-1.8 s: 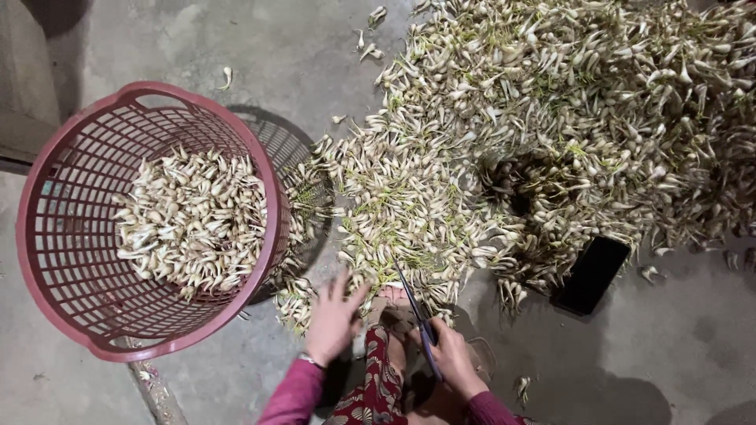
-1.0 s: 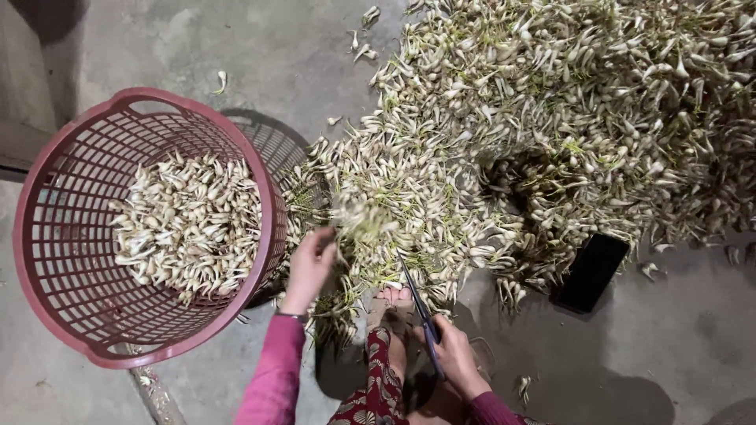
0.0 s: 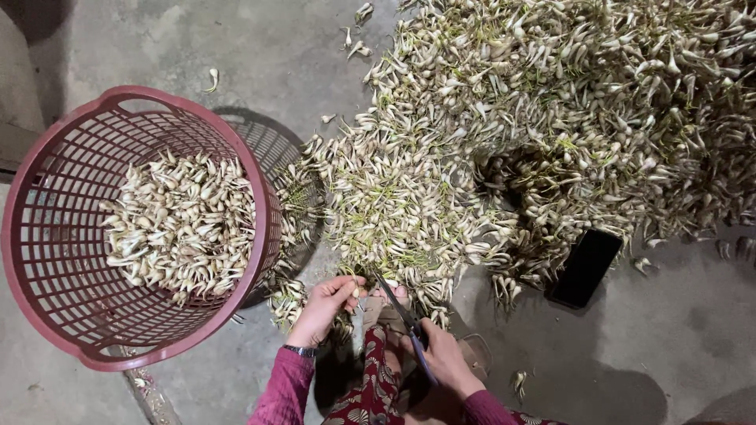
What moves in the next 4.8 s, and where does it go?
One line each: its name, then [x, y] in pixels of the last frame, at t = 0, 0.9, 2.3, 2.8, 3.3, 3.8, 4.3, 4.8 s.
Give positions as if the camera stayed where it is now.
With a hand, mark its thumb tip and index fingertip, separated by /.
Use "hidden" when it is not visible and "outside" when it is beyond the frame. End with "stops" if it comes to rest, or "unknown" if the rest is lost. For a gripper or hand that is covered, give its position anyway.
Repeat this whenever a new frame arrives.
purple-handled scissors: [411, 326] [405, 326] [416, 315] [416, 315] [410, 330] [418, 325] [469, 332] [503, 319]
small white shallot: [358, 292] [361, 296] [268, 272] hidden hidden hidden hidden hidden
small white shallot: hidden hidden hidden [290, 266] [361, 288] hidden hidden hidden
left hand: [353, 286]/[363, 279] [362, 307]/[365, 294] [285, 269]/[298, 256] [303, 286]/[298, 274] [359, 297]/[364, 286] [331, 292]/[340, 273] [334, 277]/[338, 261] [379, 233]/[376, 200]
right hand: [404, 340]/[420, 341] [397, 346]/[420, 339] [408, 335]/[431, 335] [411, 336]/[431, 337] [404, 346]/[423, 345] [409, 339]/[428, 343] [464, 347]/[474, 340] [495, 334]/[504, 339]

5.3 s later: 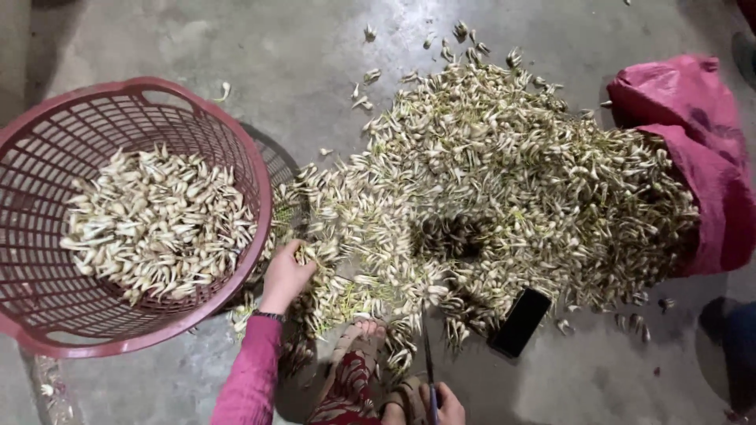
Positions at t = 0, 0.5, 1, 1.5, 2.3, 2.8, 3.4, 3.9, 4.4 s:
purple-handled scissors: [430, 374] [431, 375] [407, 360] [394, 359] [395, 355] [392, 358] [389, 355] [403, 351] [392, 356]
small white shallot: hidden hidden [336, 258] [353, 295] hidden hidden hidden hidden hidden
small white shallot: hidden hidden hidden hidden [318, 256] [344, 291] [361, 316] hidden hidden
small white shallot: hidden hidden hidden hidden hidden hidden hidden [358, 260] [362, 282]
left hand: [311, 266]/[302, 242] [286, 272]/[293, 235] [337, 282]/[337, 279] [346, 304]/[356, 295] [324, 270]/[319, 267] [343, 292]/[350, 284] [359, 319]/[362, 309] [358, 268]/[357, 268] [359, 286]/[362, 278]
right hand: [423, 390]/[427, 400] [422, 391]/[428, 405] [402, 381]/[407, 389] [390, 374]/[396, 367] [387, 369]/[397, 372] [386, 372]/[396, 369] [380, 376]/[398, 376] [392, 366]/[403, 370] [388, 372]/[396, 371]

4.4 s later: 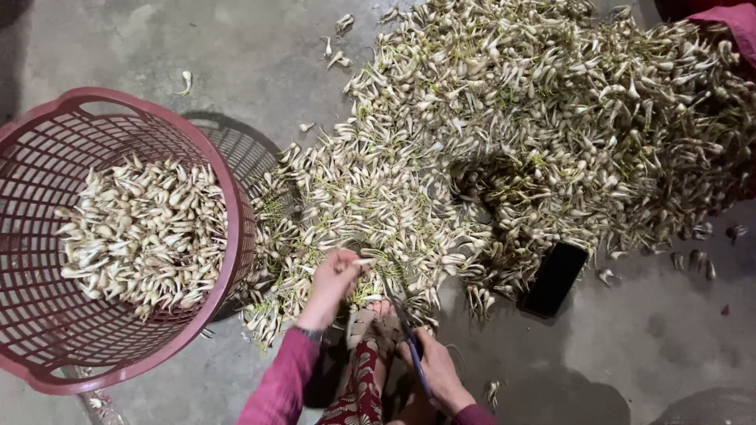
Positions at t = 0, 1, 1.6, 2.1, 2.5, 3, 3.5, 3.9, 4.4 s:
purple-handled scissors: [406, 331] [409, 332] [399, 335] [395, 335] [406, 327] [394, 342] [390, 341] [400, 333] [397, 334]
small white shallot: hidden hidden [323, 260] [358, 295] hidden hidden hidden hidden hidden
small white shallot: hidden hidden hidden hidden [296, 276] [323, 280] [351, 302] hidden hidden
left hand: [358, 267]/[360, 258] [295, 240]/[302, 238] [334, 261]/[334, 257] [360, 304]/[360, 306] [300, 286]/[298, 278] [317, 282]/[321, 270] [352, 305]/[356, 300] [218, 262]/[212, 240] [319, 291]/[318, 275]
right hand: [403, 348]/[412, 345] [400, 347]/[416, 350] [393, 353]/[406, 350] [387, 353]/[407, 354] [398, 344]/[414, 349] [388, 354]/[396, 354] [383, 357]/[397, 360] [392, 347]/[409, 355] [390, 351]/[406, 355]

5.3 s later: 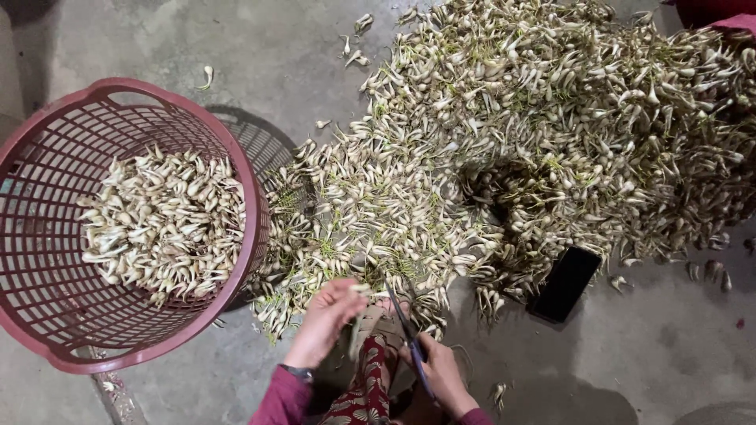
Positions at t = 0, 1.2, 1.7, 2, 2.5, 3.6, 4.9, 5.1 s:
small white shallot: hidden hidden hidden [320, 265] [354, 282] hidden hidden hidden
left hand: [352, 296]/[354, 283] [356, 301]/[362, 290] [358, 303]/[365, 290] [312, 256]/[318, 266] [353, 286]/[354, 277] [318, 291]/[306, 259] [287, 264]/[285, 238] [309, 270]/[311, 265]

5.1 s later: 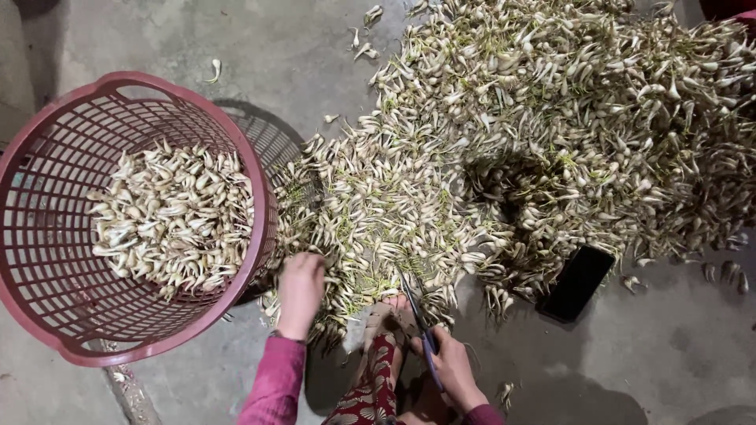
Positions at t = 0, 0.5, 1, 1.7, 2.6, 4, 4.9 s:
small white shallot: hidden [347, 266] [378, 298] hidden hidden hidden hidden
left hand: [320, 264]/[322, 259] [345, 272]/[348, 267] [373, 307]/[378, 300] [340, 243]/[339, 236] [274, 225]/[261, 222] [359, 287]/[363, 275] [351, 255]/[366, 213]
right hand: [415, 343]/[428, 352] [404, 350]/[418, 354] [405, 357]/[424, 356] [411, 349]/[430, 356] [415, 348]/[431, 353] [415, 346]/[428, 350] [420, 341]/[431, 346]

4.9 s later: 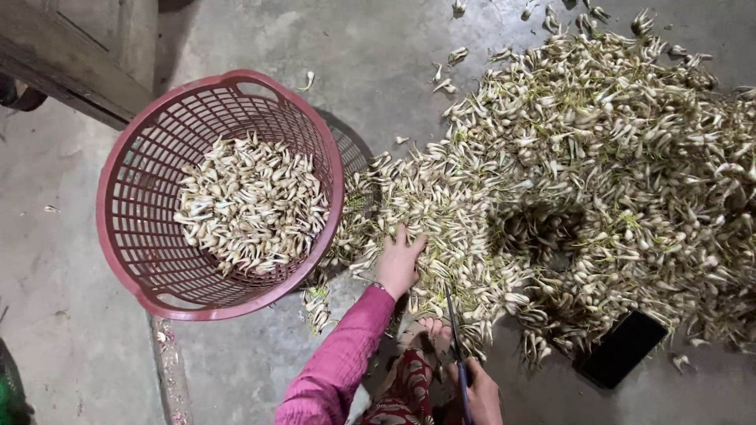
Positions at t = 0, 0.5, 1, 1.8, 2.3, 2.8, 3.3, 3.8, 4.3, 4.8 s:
purple-handled scissors: [458, 354] [458, 349] [465, 353] [475, 365] [458, 359] [473, 351] [477, 355] [468, 354] [462, 353] [475, 347]
small white shallot: hidden hidden hidden [418, 294] [417, 324] hidden hidden hidden hidden hidden
small white shallot: hidden hidden hidden hidden hidden hidden [377, 272] [404, 287] [419, 308] hidden
left hand: [402, 270]/[424, 233] [391, 256]/[387, 251] [354, 260]/[361, 245] [416, 307]/[421, 291] [417, 334]/[424, 331] [396, 289]/[400, 288] [381, 275]/[378, 270] [404, 284]/[408, 282] [419, 318]/[424, 319] [383, 251]/[391, 241]
right hand: [451, 370]/[460, 378] [452, 369]/[458, 377] [458, 370]/[465, 379] [472, 384]/[482, 376] [455, 384]/[472, 366] [466, 374]/[483, 373] [466, 375]/[486, 377] [460, 373]/[476, 368] [455, 376]/[473, 369] [466, 368]/[485, 367]

